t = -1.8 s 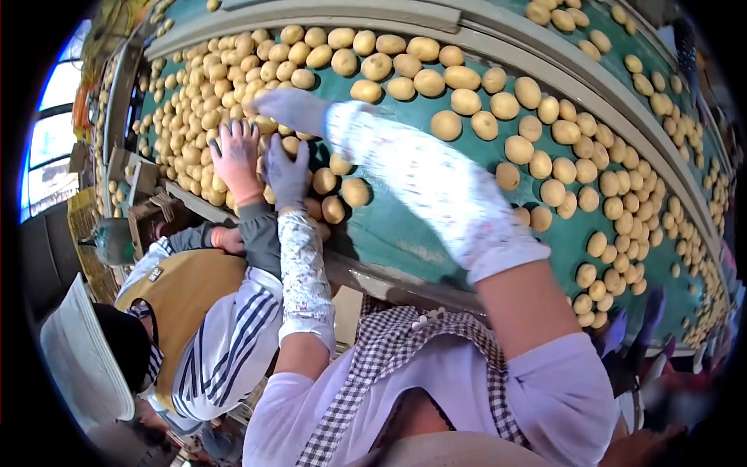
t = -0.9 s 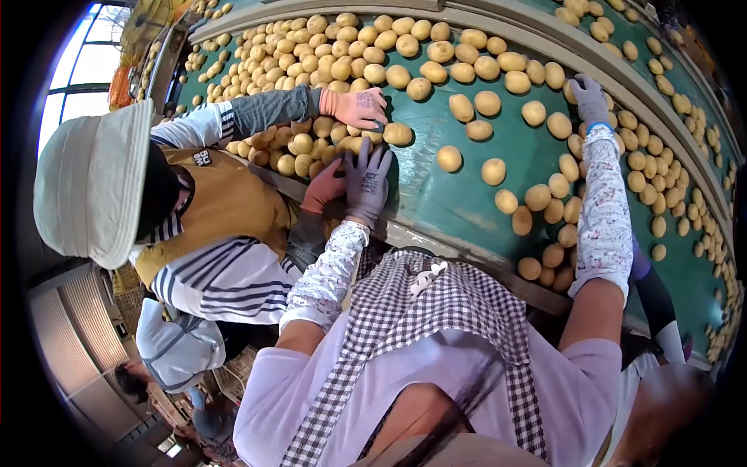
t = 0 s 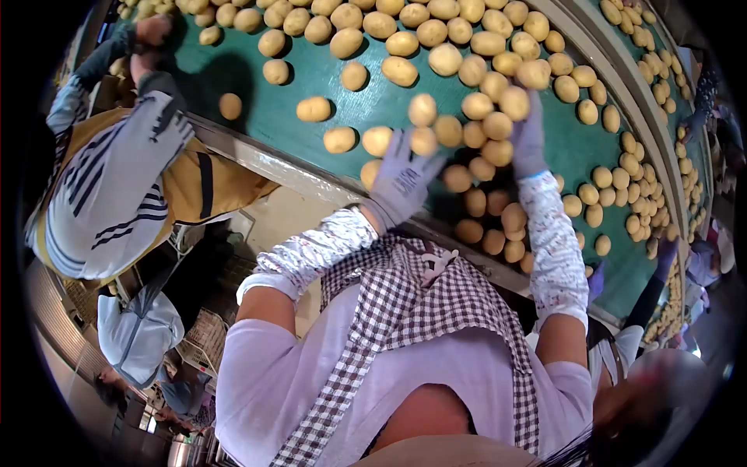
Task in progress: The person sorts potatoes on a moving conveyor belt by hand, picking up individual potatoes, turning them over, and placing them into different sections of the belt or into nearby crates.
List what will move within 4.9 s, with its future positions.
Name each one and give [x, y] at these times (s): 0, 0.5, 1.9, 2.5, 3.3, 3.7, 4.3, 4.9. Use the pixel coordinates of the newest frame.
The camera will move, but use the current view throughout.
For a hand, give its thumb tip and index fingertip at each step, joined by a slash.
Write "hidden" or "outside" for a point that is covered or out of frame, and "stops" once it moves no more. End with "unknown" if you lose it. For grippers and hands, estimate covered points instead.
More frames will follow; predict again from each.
left hand: [419, 178]/[438, 152] [224, 64]/[203, 24] [519, 209]/[535, 196] [549, 212]/[556, 192] [547, 216]/[559, 192] [528, 206]/[541, 182] [534, 232]/[547, 214] [516, 271]/[521, 264]
right hand: [520, 95]/[515, 76] outside [571, 178]/[578, 160] [591, 141]/[595, 130] [600, 110]/[598, 94] [545, 82]/[552, 66] [578, 148]/[592, 135] [571, 221]/[567, 204]

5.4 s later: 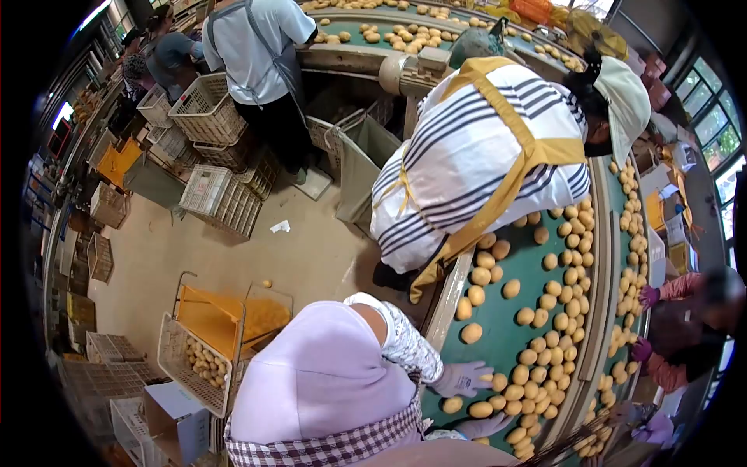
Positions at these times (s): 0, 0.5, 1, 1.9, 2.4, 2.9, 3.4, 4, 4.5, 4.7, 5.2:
bunch of yellow potatoes: hidden hidden hidden hidden hidden hidden hidden [529, 389] [539, 376] [556, 334] [586, 274]
left hand: [455, 395]/[469, 393] [430, 428]/[436, 426] [433, 426]/[437, 426] [500, 360]/[516, 354] [487, 413]/[497, 418] [522, 400]/[533, 400] [492, 407]/[507, 416] [489, 398]/[496, 402] [499, 371]/[505, 378] [519, 334]/[526, 338] [549, 273]/[559, 271]
right hand: [507, 401]/[515, 395] [494, 431]/[503, 423] [490, 426]/[498, 417] [527, 430]/[532, 427] [524, 441]/[526, 437] [570, 419]/[569, 417] [562, 403]/[569, 404] [544, 397]/[541, 398] [543, 395]/[548, 389] [552, 356]/[557, 357] [588, 283]/[598, 292]

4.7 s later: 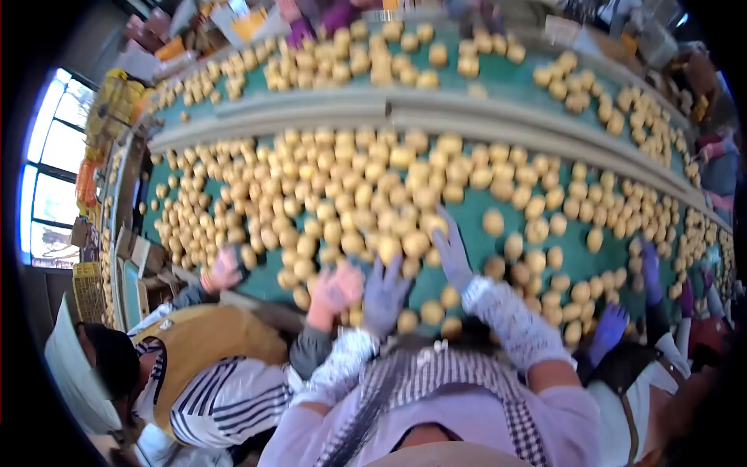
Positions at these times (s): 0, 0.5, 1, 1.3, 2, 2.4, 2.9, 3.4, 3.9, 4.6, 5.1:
bunch of yellow potatoes: [403, 222] [307, 202] hidden hidden hidden hidden hidden hidden hidden hidden hidden
bunch of yellow potatoes: hidden hidden hidden hidden [405, 208] [306, 212] hidden hidden hidden hidden hidden
bunch of yellow potatoes: hidden hidden hidden hidden hidden hidden hidden hidden hidden [484, 223] [408, 215]
left hand: [405, 285]/[411, 272] [319, 259]/[315, 242] [391, 232]/[389, 218] [470, 292]/[467, 266] [429, 303]/[424, 278] [309, 248]/[295, 232] [391, 259]/[375, 229] [414, 273]/[416, 255] [445, 291]/[454, 264] [456, 295]/[466, 271] [361, 193]/[356, 185]
right hand: [435, 230]/[441, 207] [312, 213]/[326, 181] [410, 152]/[405, 143] [441, 182]/[440, 168] [421, 202]/[423, 183] [320, 201]/[327, 183] [312, 175]/[311, 175] [393, 242]/[385, 233] [482, 168]/[484, 158] [506, 167]/[497, 163] [428, 189]/[436, 170]

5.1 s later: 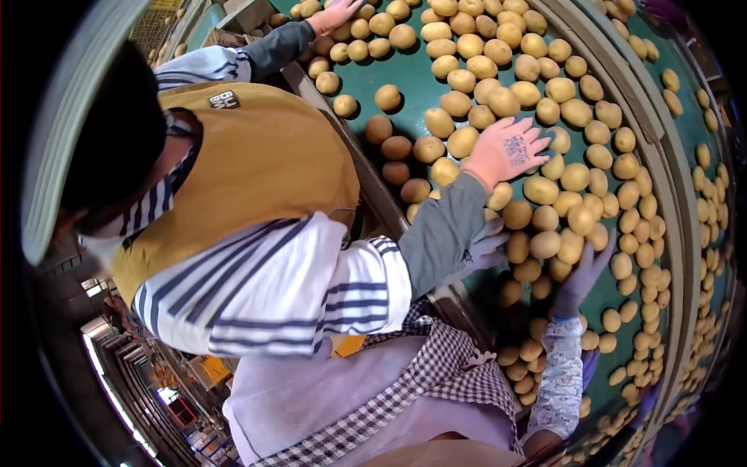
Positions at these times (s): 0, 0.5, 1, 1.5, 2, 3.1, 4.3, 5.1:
bunch of yellow potatoes: [554, 233] [535, 63] hidden hidden hidden hidden hidden hidden
left hand: [540, 154]/[541, 139] [512, 110]/[520, 83] [548, 278]/[565, 235] [505, 427]/[545, 413] [555, 337]/[580, 311] [554, 383]/[592, 380] [646, 394]/[673, 367] [582, 440]/[615, 422]
right hand: [595, 245]/[612, 231] [575, 55]/[600, 49] [611, 187]/[617, 157] [663, 353]/[683, 345] [675, 369]/[680, 352] [645, 290]/[665, 256] unknown

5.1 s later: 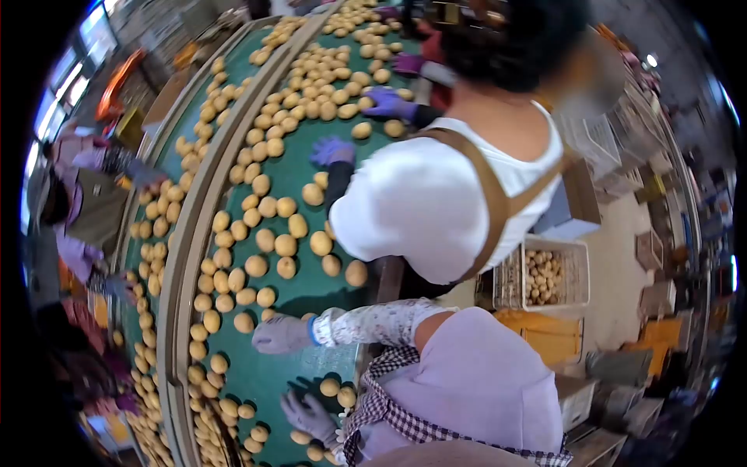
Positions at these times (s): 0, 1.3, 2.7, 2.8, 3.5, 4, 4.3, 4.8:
bunch of yellow potatoes: hidden hidden hidden hidden hidden [335, 343] [331, 367] [293, 414]
left hand: [306, 399]/[290, 394] [339, 367]/[321, 350] [353, 362]/[337, 358] [360, 354]/[343, 349] [339, 383]/[323, 377] [364, 372]/[352, 362] [359, 380]/[350, 372] [303, 419]/[291, 419]
right hand: [263, 350]/[269, 349] [381, 328]/[383, 322] [295, 286]/[286, 277] [307, 311]/[296, 305] [300, 302]/[289, 293] [314, 315]/[304, 304] [312, 351]/[300, 338] [281, 400]/[271, 393]

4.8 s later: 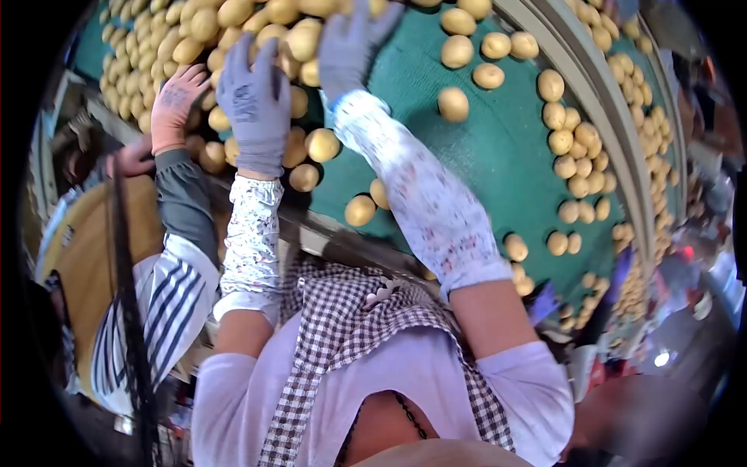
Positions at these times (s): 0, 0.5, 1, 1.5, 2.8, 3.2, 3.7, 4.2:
left hand: [274, 70]/[275, 37] [370, 217]/[389, 198] [368, 127]/[390, 111] [250, 85]/[240, 69] [367, 168]/[382, 133] [458, 213]/[478, 187] [340, 128]/[340, 97] [382, 184]/[389, 159]
right hand: [327, 12]/outside [481, 68]/[460, 54] [404, 125]/[400, 105] [399, 68]/[389, 45] [399, 113]/[389, 93] [473, 76]/[482, 49] [561, 87]/[554, 73] [506, 139]/[497, 124]

